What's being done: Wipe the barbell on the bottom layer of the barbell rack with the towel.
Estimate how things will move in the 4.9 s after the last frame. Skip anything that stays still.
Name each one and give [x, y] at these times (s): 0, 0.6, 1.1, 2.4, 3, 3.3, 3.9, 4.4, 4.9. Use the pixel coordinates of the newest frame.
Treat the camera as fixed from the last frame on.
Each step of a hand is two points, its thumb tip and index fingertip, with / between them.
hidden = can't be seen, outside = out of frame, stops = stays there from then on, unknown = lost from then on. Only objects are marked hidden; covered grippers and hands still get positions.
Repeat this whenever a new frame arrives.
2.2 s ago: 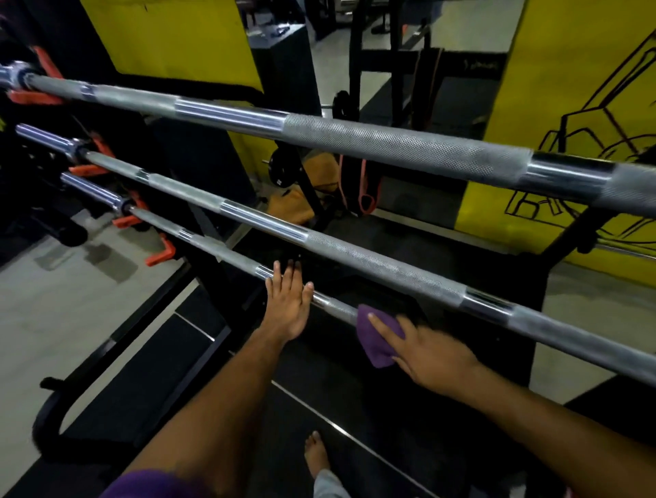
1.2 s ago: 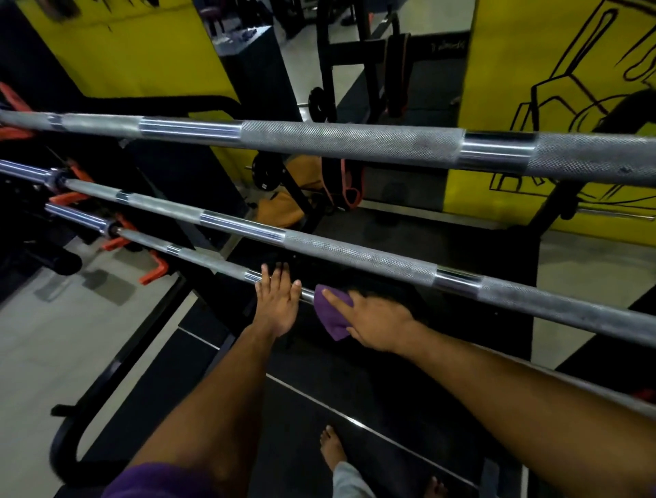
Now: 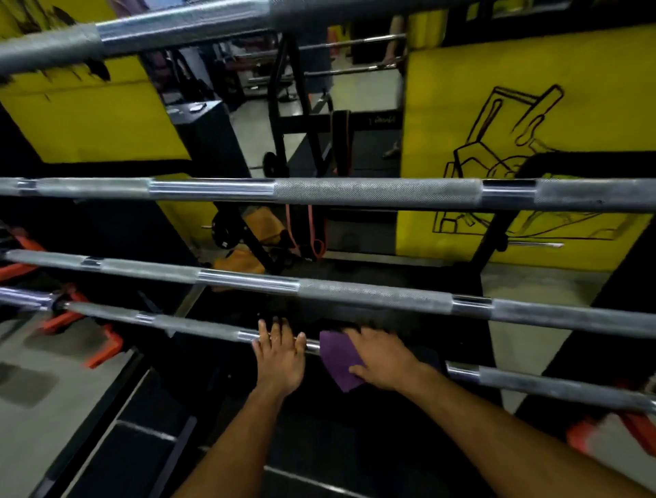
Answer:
purple towel: [341, 359] [424, 428] [455, 397] [348, 374] [335, 398] [322, 384] [321, 354] [309, 370] [313, 366]
left hand: [299, 334]/[283, 318] [302, 351]/[305, 320] [303, 357]/[330, 339] [264, 357]/[290, 343] [261, 363]/[290, 343] [260, 348]/[287, 325] [262, 313]/[276, 304] [274, 368]/[278, 367] [310, 388]/[305, 375]
right hand: [353, 366]/[349, 327] [431, 409]/[437, 406] [480, 384]/[475, 374] [375, 368]/[377, 358] [354, 374]/[358, 378] [355, 356]/[353, 355] [299, 309]/[310, 333] [343, 364]/[342, 357] [312, 321]/[312, 307]

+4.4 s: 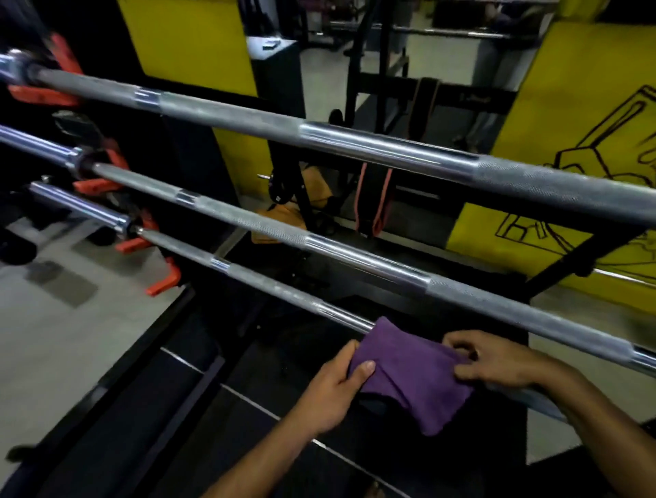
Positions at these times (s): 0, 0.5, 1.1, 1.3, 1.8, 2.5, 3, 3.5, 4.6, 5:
purple towel: [412, 374] [407, 367] [415, 364] [403, 366] [345, 330] [368, 341] [382, 344] [325, 317] [387, 389] [364, 388]
left hand: [375, 362]/[377, 362] [404, 390]/[397, 375] [339, 343]/[318, 330] [305, 282]/[278, 266] [288, 275]/[271, 259] [290, 275]/[275, 262] [290, 274]/[273, 259] [290, 275]/[270, 259] [298, 288]/[300, 270] [304, 293]/[311, 287]
right hand: [453, 379]/[449, 370] [414, 319]/[409, 301] [434, 376]/[404, 334] [403, 372]/[389, 319] [347, 330]/[338, 292] [369, 344]/[355, 304] [390, 356]/[367, 318] [336, 330]/[317, 298] [422, 384]/[398, 381] unknown

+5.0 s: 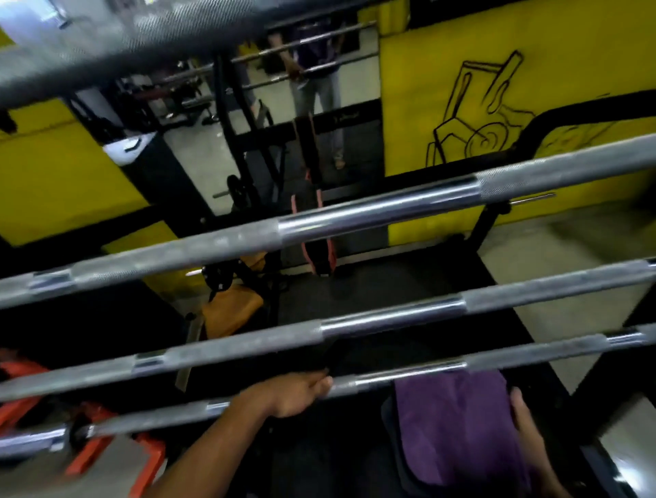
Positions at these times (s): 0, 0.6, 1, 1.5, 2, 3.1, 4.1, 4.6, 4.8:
purple towel: [460, 441] [428, 465] [439, 411] [391, 377] [395, 377] [333, 406] [315, 397] [299, 410] [314, 396]
left hand: [332, 378]/[329, 363] [311, 410]/[337, 378] [311, 408]/[337, 390] [303, 404]/[334, 390] [313, 409]/[337, 380] [247, 398]/[252, 365] [186, 404]/[161, 398] stops

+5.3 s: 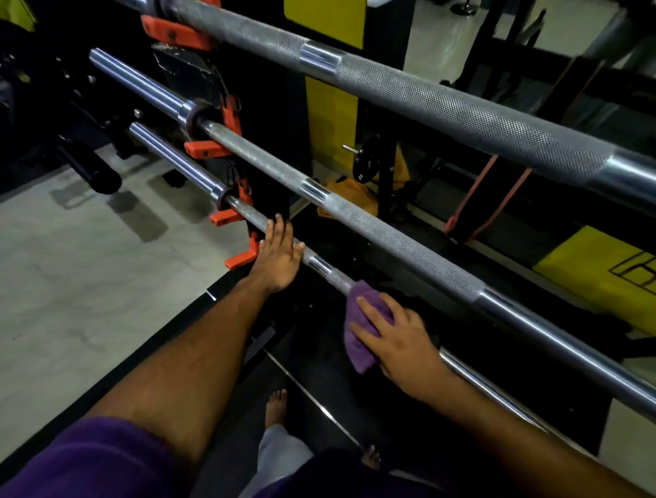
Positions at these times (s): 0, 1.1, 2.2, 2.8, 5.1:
purple towel: [365, 325] [335, 286] [295, 256] [283, 250] [364, 367]
left hand: [302, 245]/[289, 223] [260, 228]/[264, 213] [227, 197]/[222, 178] [227, 198]/[224, 178] [295, 255]/[324, 245]
right hand: [384, 370]/[360, 328] [348, 318]/[329, 271] [288, 256]/[306, 238] [285, 283]/[290, 242] [378, 367]/[364, 358]

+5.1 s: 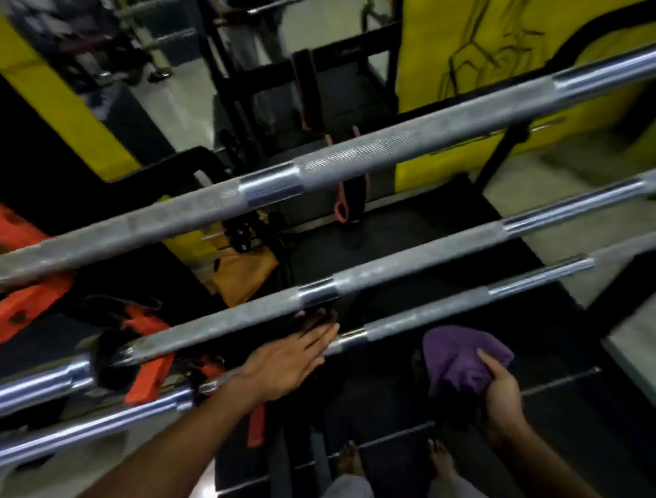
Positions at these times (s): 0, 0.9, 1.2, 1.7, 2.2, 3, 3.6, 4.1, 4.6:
purple towel: [463, 361] [412, 329] [479, 308] [417, 329] [464, 313] [381, 349] [266, 389] [381, 346] [274, 387]
left hand: [322, 357]/[333, 322] [323, 362]/[337, 325] [322, 364]/[337, 327] [322, 362]/[337, 326] [323, 363]/[336, 326] [205, 353]/[237, 320] [209, 357]/[241, 313] stops
right hand: [473, 349]/[452, 356] [428, 325]/[410, 325] [492, 298]/[486, 313] [431, 323]/[417, 327] [472, 303]/[452, 302] [405, 336]/[381, 332] [291, 373]/[268, 373] [397, 341]/[382, 347] [290, 370]/[270, 381]

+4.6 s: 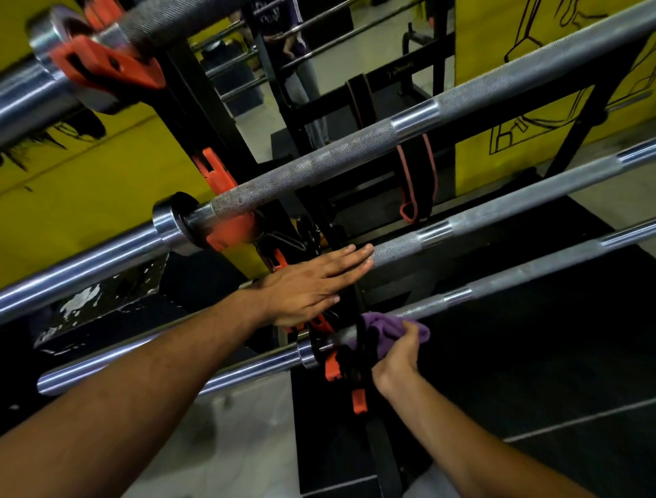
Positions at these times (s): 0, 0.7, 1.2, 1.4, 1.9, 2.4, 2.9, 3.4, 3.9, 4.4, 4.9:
purple towel: [390, 333] [374, 333] [411, 375] [461, 408] outside outside hidden hidden hidden hidden outside
left hand: [343, 290]/[363, 256] [343, 290]/[365, 255] [351, 300]/[358, 260] [433, 386]/[417, 356] outside unknown
right hand: [401, 320]/[387, 324] [389, 319]/[351, 323] [415, 348]/[396, 354] [457, 372]/[437, 373] outside outside unknown

